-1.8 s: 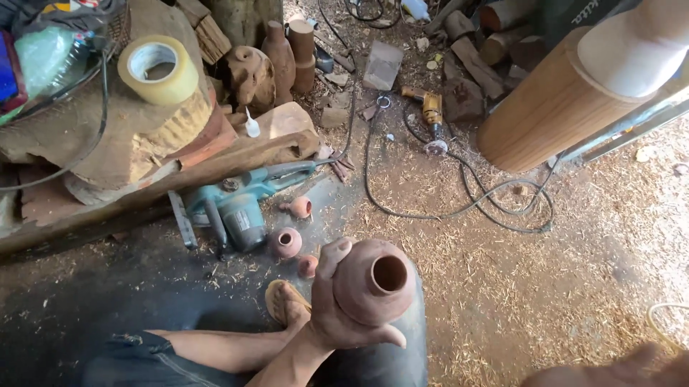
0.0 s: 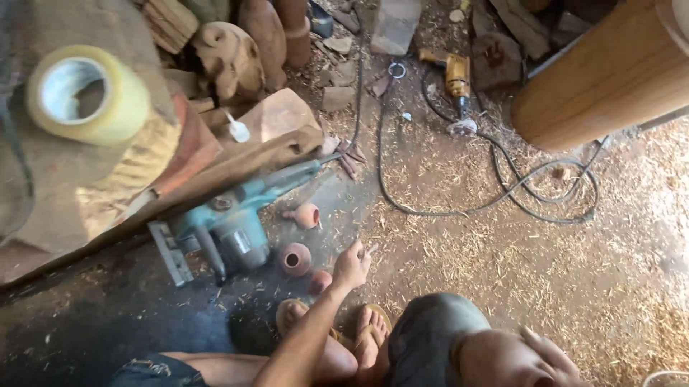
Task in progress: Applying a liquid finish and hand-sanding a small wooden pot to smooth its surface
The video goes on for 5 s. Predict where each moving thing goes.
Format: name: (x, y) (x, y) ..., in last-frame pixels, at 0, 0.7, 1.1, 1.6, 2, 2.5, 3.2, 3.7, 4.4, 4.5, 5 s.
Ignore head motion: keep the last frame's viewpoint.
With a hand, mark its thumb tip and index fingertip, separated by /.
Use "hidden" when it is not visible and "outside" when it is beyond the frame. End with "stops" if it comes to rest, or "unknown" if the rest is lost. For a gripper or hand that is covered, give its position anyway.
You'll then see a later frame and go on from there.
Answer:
round wooden pot with short neck: (500, 360) (429, 383) (454, 375) (457, 372) (450, 373) (454, 360) (455, 360) (445, 358) (446, 378) (444, 370) (454, 358)
folded piece of sandpaper: (362, 253) (380, 367) (430, 351) (454, 327) (433, 370) (433, 357) (437, 340) (436, 319) (429, 308) (432, 313) (438, 350)
left hand: (364, 256)/(361, 254) (386, 368)/(374, 374) (436, 355)/(414, 370) (461, 337)/(450, 338) (434, 381)/(444, 349) (443, 373)/(431, 370) (437, 353)/(431, 334) (444, 330)/(423, 329) (441, 307)/(411, 331) (440, 322)/(421, 333) (452, 364)/(456, 338)
right hand: (561, 363)/(537, 343) (454, 384)/(442, 363) (478, 359)/(470, 359) (468, 345)/(476, 352) (471, 352)/(474, 379) (475, 350)/(464, 337) (476, 345)/(473, 337) (456, 326)/(461, 340) (456, 369)/(451, 347) (456, 352)/(452, 342) (472, 337)/(464, 335)

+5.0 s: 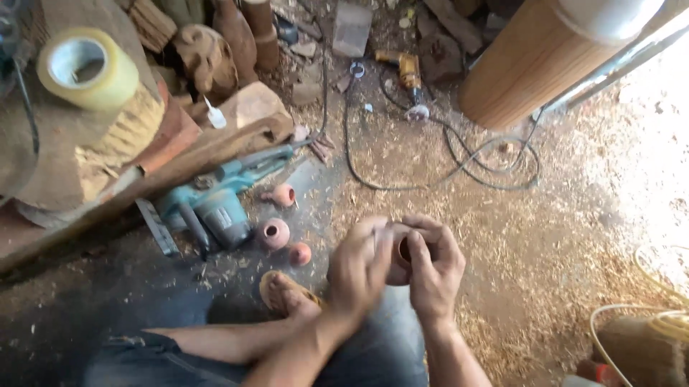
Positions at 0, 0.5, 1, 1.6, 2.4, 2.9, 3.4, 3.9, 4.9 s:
folded piece of sandpaper: (382, 234) (384, 219) (393, 203) (372, 221) (381, 253) (384, 255) (388, 222) (381, 225) (389, 228)
left hand: (391, 239)/(397, 228) (388, 228)/(385, 224) (404, 208)/(384, 221) (377, 224)/(380, 217) (384, 242)/(382, 228) (390, 245)/(390, 227) (395, 207)/(381, 231) (384, 221)/(381, 223) (393, 223)/(386, 227)
right hand: (413, 235)/(409, 239) (423, 238)/(424, 258) (398, 259)/(410, 231) (402, 252)/(414, 228) (410, 255)/(422, 240) (415, 257)/(417, 232) (409, 259)/(411, 230) (408, 258)/(418, 233) (409, 242)/(422, 219)

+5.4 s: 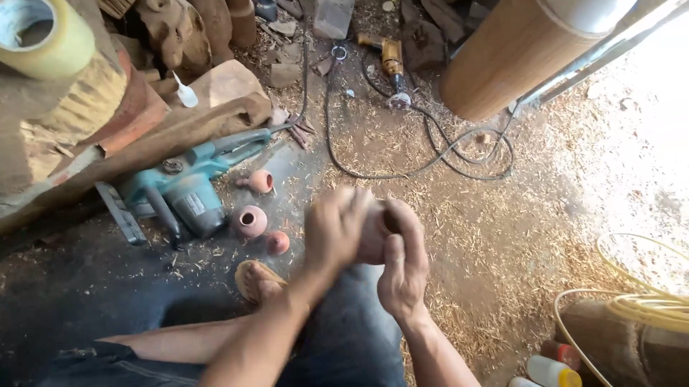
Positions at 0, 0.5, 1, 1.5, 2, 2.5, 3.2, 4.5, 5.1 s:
round wooden pot with short neck: (378, 231) (378, 237) (386, 238) (376, 242) (370, 245) (368, 240) (374, 249) stops
folded piece of sandpaper: (364, 205) (366, 202) (361, 218) (367, 207) (368, 202) (343, 237) (357, 223) (349, 262) (363, 288)
left hand: (371, 196)/(361, 211) (365, 198)/(364, 206) (370, 214)/(368, 227) (367, 198)/(366, 211) (370, 204)/(356, 224) (351, 232)/(353, 235) (365, 219)/(352, 238) (359, 261)/(349, 247) (361, 281)/(341, 265)
right hand: (397, 234)/(392, 203) (382, 233)/(389, 238) (400, 243)/(397, 239) (381, 245)/(383, 242) (376, 247)/(385, 242) (384, 249)/(374, 240) (381, 260)/(381, 255) (386, 260)/(396, 229) (376, 261)/(399, 238)

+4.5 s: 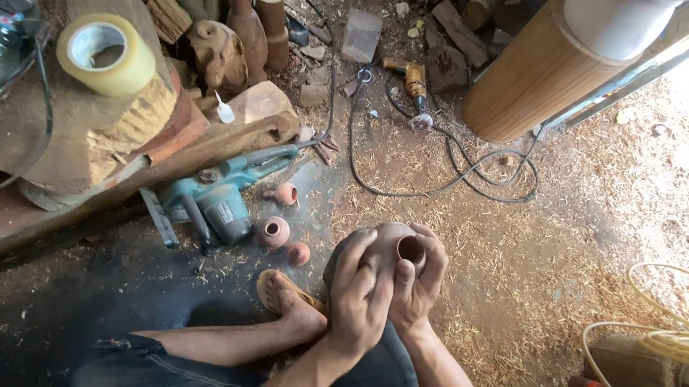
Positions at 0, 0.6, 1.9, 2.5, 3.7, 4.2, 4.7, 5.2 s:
round wooden pot with short neck: (395, 253) (397, 255) (397, 256) (396, 255) (395, 257) (397, 268) (402, 271) (405, 256)
folded piece of sandpaper: (371, 267) (383, 294) (363, 285) (380, 220) (373, 260) (344, 237) (376, 250) (378, 243)
left hand: (382, 265)/(372, 252) (382, 286)/(363, 270) (361, 279)/(349, 297) (388, 221)/(368, 238) (377, 251)/(381, 237) (348, 234)/(355, 236) (385, 258)/(365, 268) (381, 245)/(364, 265)
right hand: (407, 267)/(418, 239) (398, 268)/(420, 248) (369, 289)/(423, 237) (405, 264)/(400, 225) (404, 271)/(405, 235) (379, 308)/(430, 243) (391, 313)/(401, 239) (394, 286)/(396, 226)

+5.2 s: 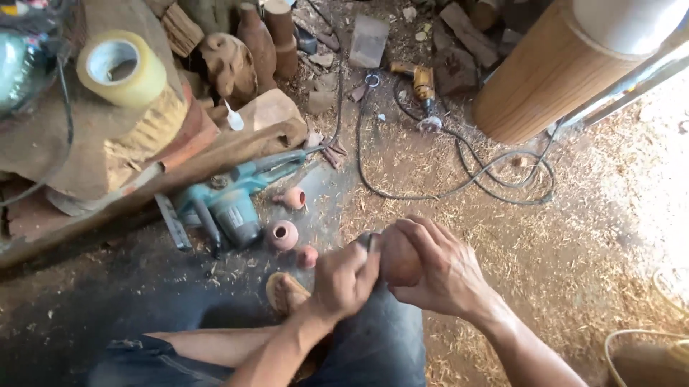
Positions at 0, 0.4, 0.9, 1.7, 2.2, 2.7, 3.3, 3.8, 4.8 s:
round wooden pot with short neck: (402, 256) (397, 253) (398, 252) (403, 266) (402, 244) (402, 261) (397, 247) (400, 269) (400, 275)
folded piece of sandpaper: (372, 243) (369, 221) (375, 212) (374, 262) (370, 225) (370, 246) (367, 222) (366, 256) (364, 260)
left hand: (375, 245)/(360, 266) (367, 219)/(359, 228) (378, 216)/(367, 231) (382, 266)/(369, 272) (370, 222)/(368, 230) (374, 256)/(372, 241) (366, 222)/(367, 224) (371, 265)/(373, 252) (369, 269)/(374, 260)
right hand: (392, 286)/(391, 226) (391, 281)/(397, 224) (387, 283)/(405, 223) (399, 314)/(407, 223) (394, 279)/(402, 212) (392, 313)/(404, 229) (384, 276)/(391, 218) (387, 319)/(395, 240) (387, 321)/(397, 247)

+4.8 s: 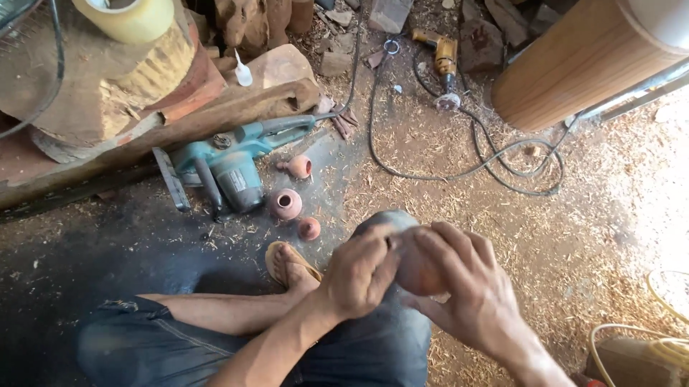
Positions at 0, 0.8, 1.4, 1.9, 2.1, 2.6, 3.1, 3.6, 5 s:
round wooden pot with short neck: (422, 261) (434, 246) (422, 243) (420, 236) (414, 231) (416, 224) (416, 241) (426, 234) (418, 245)
folded piece of sandpaper: (393, 243) (405, 218) (423, 205) (414, 188) (386, 223) (400, 189) (414, 193) (404, 232) (409, 210)
left hand: (400, 254)/(403, 244) (426, 219)/(414, 226) (431, 198)/(408, 215) (425, 190)/(408, 202) (397, 211)/(398, 208) (403, 185)/(392, 204) (425, 191)/(395, 212) (409, 233)/(422, 216) (413, 207)/(399, 219)
right hand: (403, 307)/(423, 232) (445, 262)/(453, 213) (444, 240)/(437, 220) (435, 245)/(441, 216) (432, 239)/(425, 232) (424, 221)/(427, 227) (430, 252)/(431, 246) (426, 241)/(430, 238) (426, 254)/(425, 252)

